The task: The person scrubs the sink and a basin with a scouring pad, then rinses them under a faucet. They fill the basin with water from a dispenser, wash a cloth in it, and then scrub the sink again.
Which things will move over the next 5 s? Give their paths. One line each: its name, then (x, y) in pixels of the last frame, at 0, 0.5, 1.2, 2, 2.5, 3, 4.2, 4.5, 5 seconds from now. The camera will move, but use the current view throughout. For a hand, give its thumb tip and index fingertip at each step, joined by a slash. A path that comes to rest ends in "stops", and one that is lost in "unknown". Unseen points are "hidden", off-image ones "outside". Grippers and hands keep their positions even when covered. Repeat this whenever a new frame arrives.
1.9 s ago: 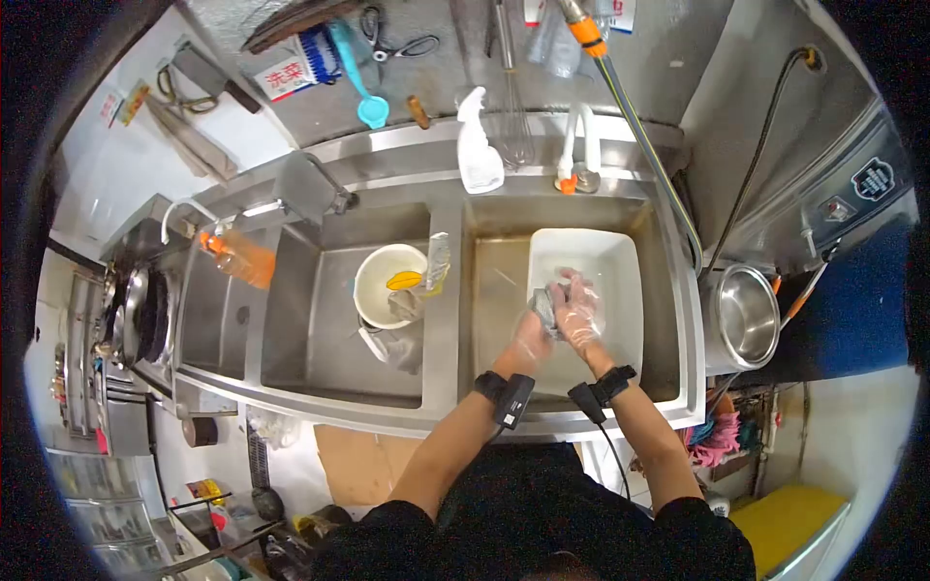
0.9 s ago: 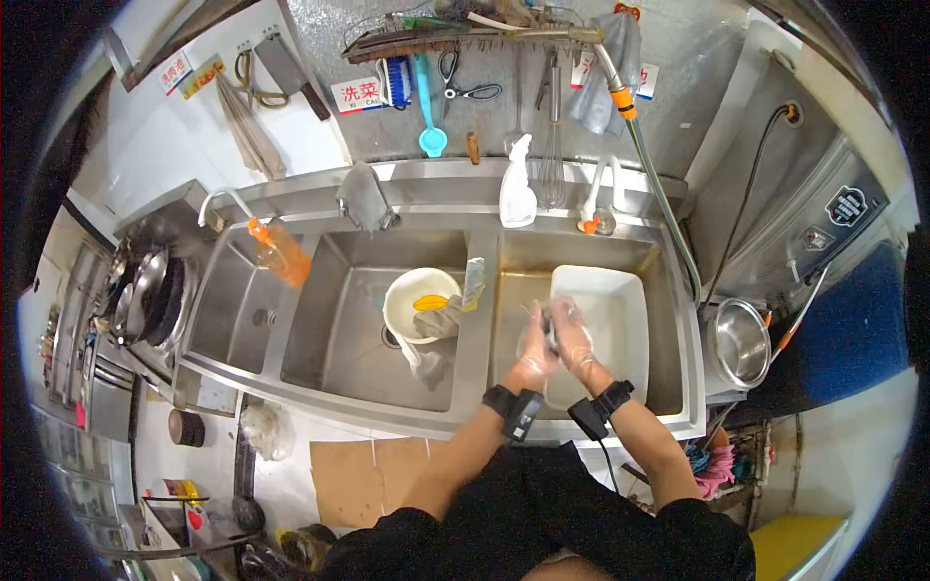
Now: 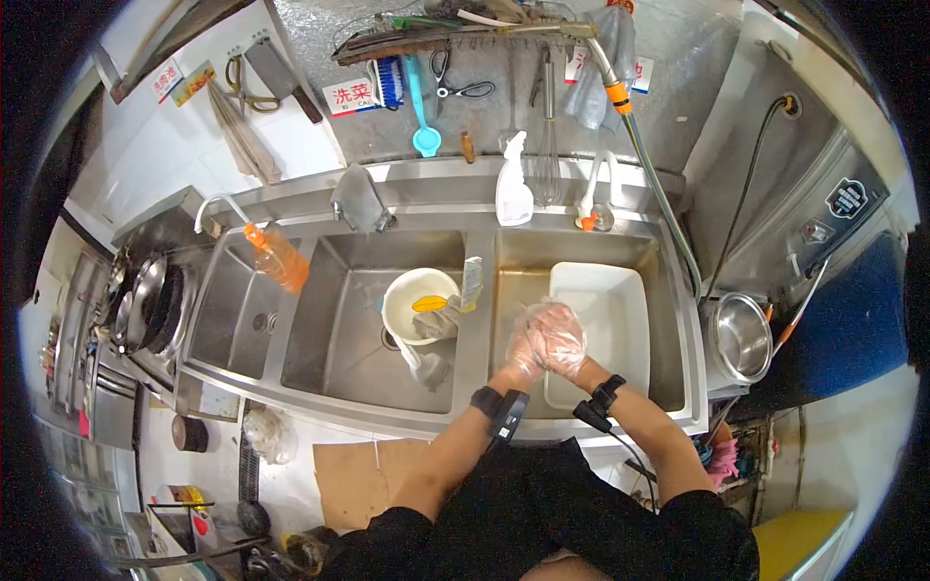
small grey scouring cloth: (534, 337) (535, 342) (585, 324) (577, 335) (582, 331) (561, 327) (525, 341) (502, 341) (472, 362)
left hand: (539, 326)/(562, 320) (519, 314)/(538, 322) (539, 338)/(543, 330) (539, 330)/(542, 332) (564, 367)/(556, 344) (557, 335)/(549, 325) (509, 346)/(506, 331) (421, 351)/(412, 345) (398, 340)/(397, 338)
right hand: (531, 334)/(531, 324) (545, 329)/(544, 329) (604, 344)/(614, 329) (590, 363)/(587, 362) (586, 318)/(585, 325) (584, 315)/(583, 324) (513, 322)/(506, 329) (484, 336)/(496, 335) (462, 379)/(463, 344)

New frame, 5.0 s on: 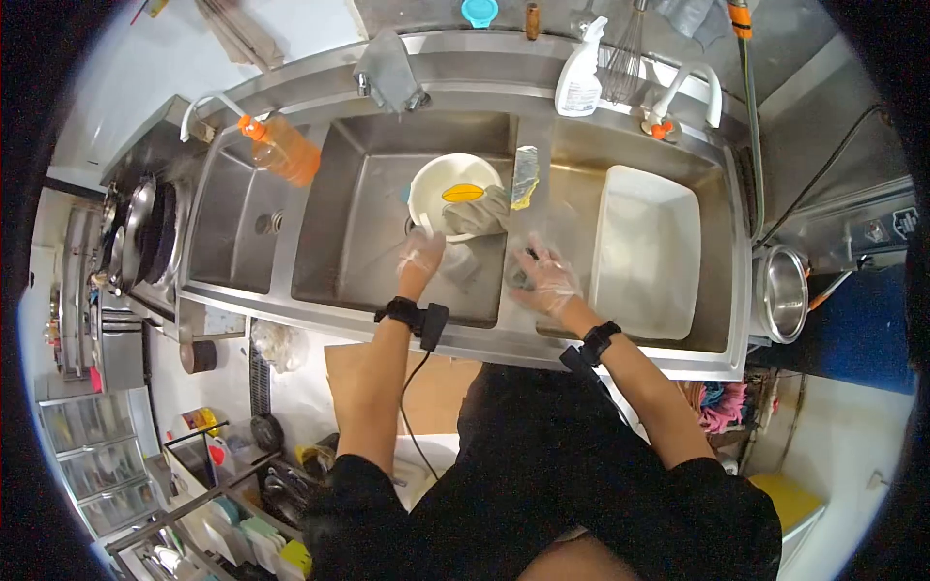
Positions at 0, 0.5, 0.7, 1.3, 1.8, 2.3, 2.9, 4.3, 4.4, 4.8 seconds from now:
white spray bottle: (455, 260) (521, 118) (543, 113) stops
round duck-face basin: (455, 196) (455, 196) (455, 196) (455, 196) (455, 196) (454, 191) (401, 207) (668, 212) (674, 211) (646, 244)
beige cloth: (475, 215) (475, 215) (475, 215) (475, 215) (475, 215) (475, 215) (425, 252) (690, 300) (696, 314) (724, 331)
left hand: (440, 242)/(437, 239) (514, 89)/(496, 95) (546, 76)/(528, 84) (575, 80)/(544, 74) (435, 228)/(435, 226) (452, 227)/(459, 229) (390, 262)/(393, 269) (634, 221)/(626, 218) (635, 217)/(630, 208) (606, 264)/(602, 255)
right hand: (518, 293)/(520, 251) (533, 282)/(546, 232) (561, 278)/(575, 233) (574, 256)/(589, 222) (582, 254)/(592, 226) (600, 279)/(609, 258) (450, 279)/(438, 226) (736, 308)/(726, 307) (739, 314)/(728, 316) (770, 329)/(760, 321)

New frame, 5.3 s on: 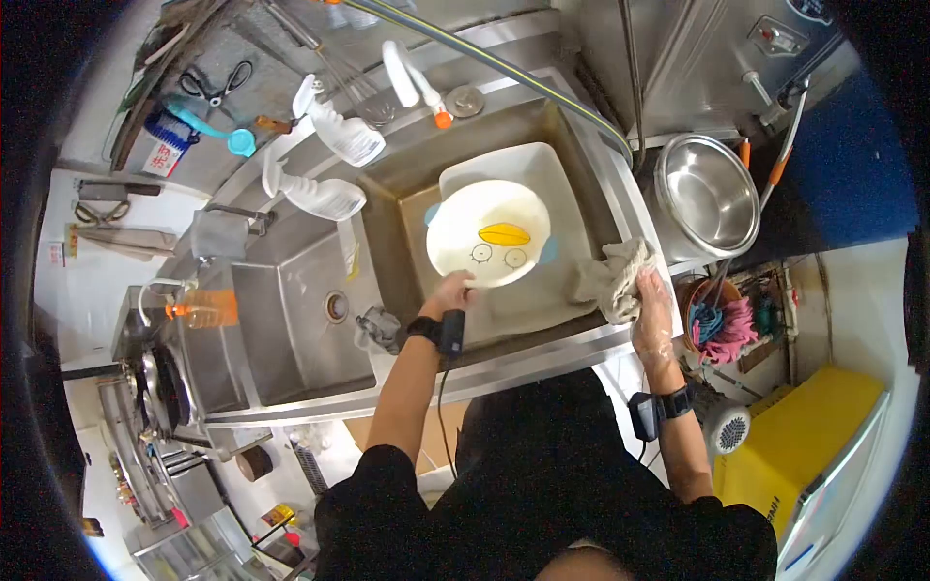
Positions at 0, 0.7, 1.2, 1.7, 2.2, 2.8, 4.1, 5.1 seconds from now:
round duck-face basin: (488, 234) (392, 269) (298, 303) (308, 332) (527, 309) (618, 294) (824, 241) (820, 228)
beige cloth: (615, 279) (580, 271) (550, 279) (529, 274) (526, 276) stops
left hand: (477, 281)/(476, 284) (446, 255)/(451, 259) (405, 262)/(372, 233) (397, 272)/(371, 250) (476, 287)/(480, 303) (457, 271)/(472, 236) (792, 85)/(782, 78) (803, 121)/(803, 119)
right hand: (645, 270)/(628, 267) (580, 265)/(567, 269) (549, 271)/(547, 275) (521, 281)/(520, 264) (566, 290)/(560, 297) (636, 315)/(625, 311) (762, 249)/(752, 246) (753, 233)/(740, 231)

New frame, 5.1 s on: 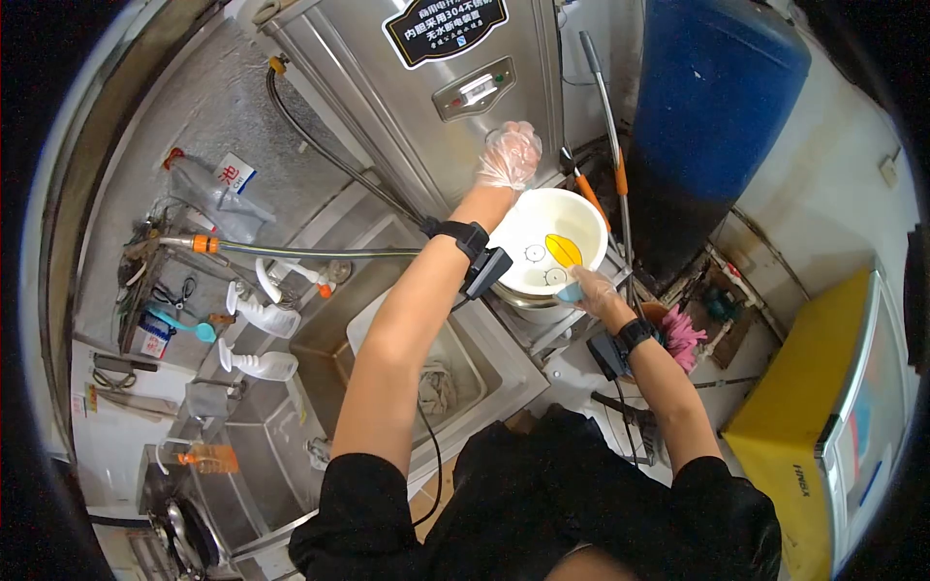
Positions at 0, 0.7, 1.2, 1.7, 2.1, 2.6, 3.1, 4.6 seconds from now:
right hand: (572, 268)/(566, 272) (567, 272)/(563, 275) (571, 271)/(561, 287) (562, 284)/(559, 280) (572, 267)/(563, 277) (555, 291)/(559, 283) (567, 272)/(563, 281) (573, 266)/(561, 284)

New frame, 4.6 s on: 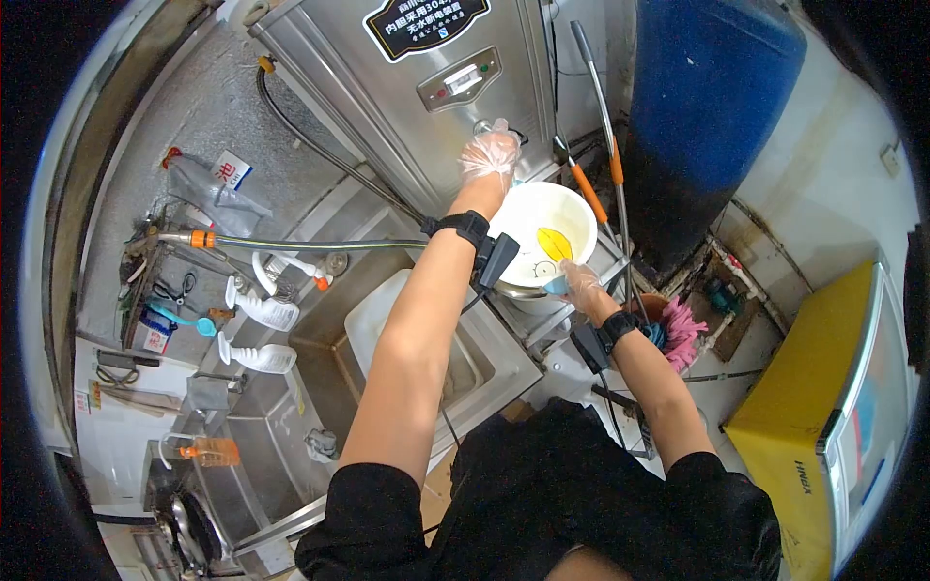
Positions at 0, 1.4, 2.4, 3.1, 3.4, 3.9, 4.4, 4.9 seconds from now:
right hand: (564, 254)/(554, 273) (554, 272)/(554, 275) (562, 256)/(553, 263) (559, 257)/(555, 256) (558, 253)/(552, 251) stops

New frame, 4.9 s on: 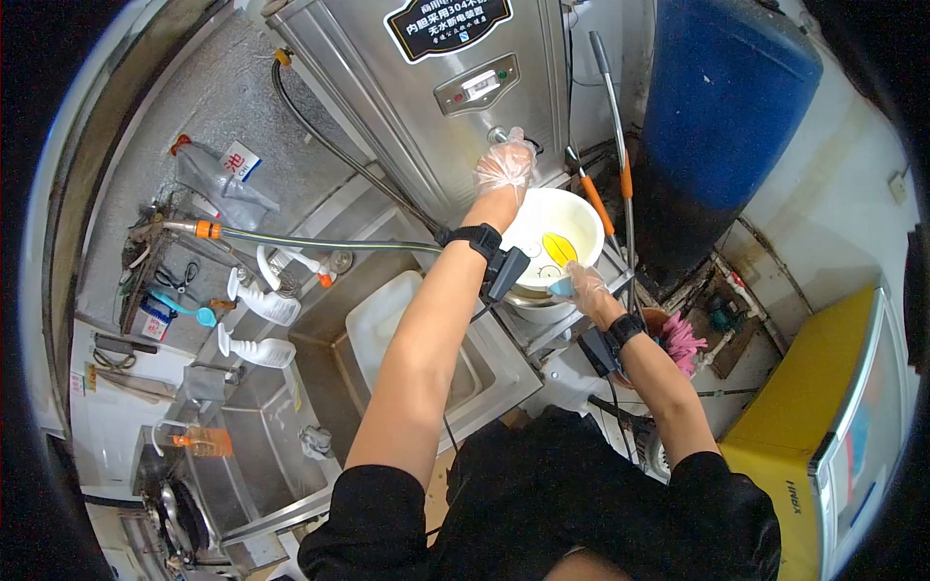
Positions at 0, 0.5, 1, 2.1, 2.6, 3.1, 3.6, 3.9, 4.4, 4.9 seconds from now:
round duck-face basin: (548, 238) (548, 237) (548, 236) (547, 237) (547, 236) (543, 249) (508, 314) (451, 359) (316, 449) (282, 508)
left hand: (523, 144)/(518, 147) (521, 144)/(517, 147) (521, 148)/(519, 146) (522, 150)/(518, 144) (522, 142)/(519, 140) (482, 164)/(462, 139) (436, 332)/(452, 334) (421, 401)/(434, 400) (327, 500)/(329, 488) (291, 542)/(295, 538)
right hand: (567, 261)/(559, 265) (565, 262)/(556, 264) (567, 260)/(556, 264) (570, 257)/(556, 269) (570, 256)/(553, 276) (571, 296)/(573, 284) (565, 347)/(561, 353) (508, 380)/(516, 389) (335, 423)/(348, 410) (322, 457)/(316, 443)

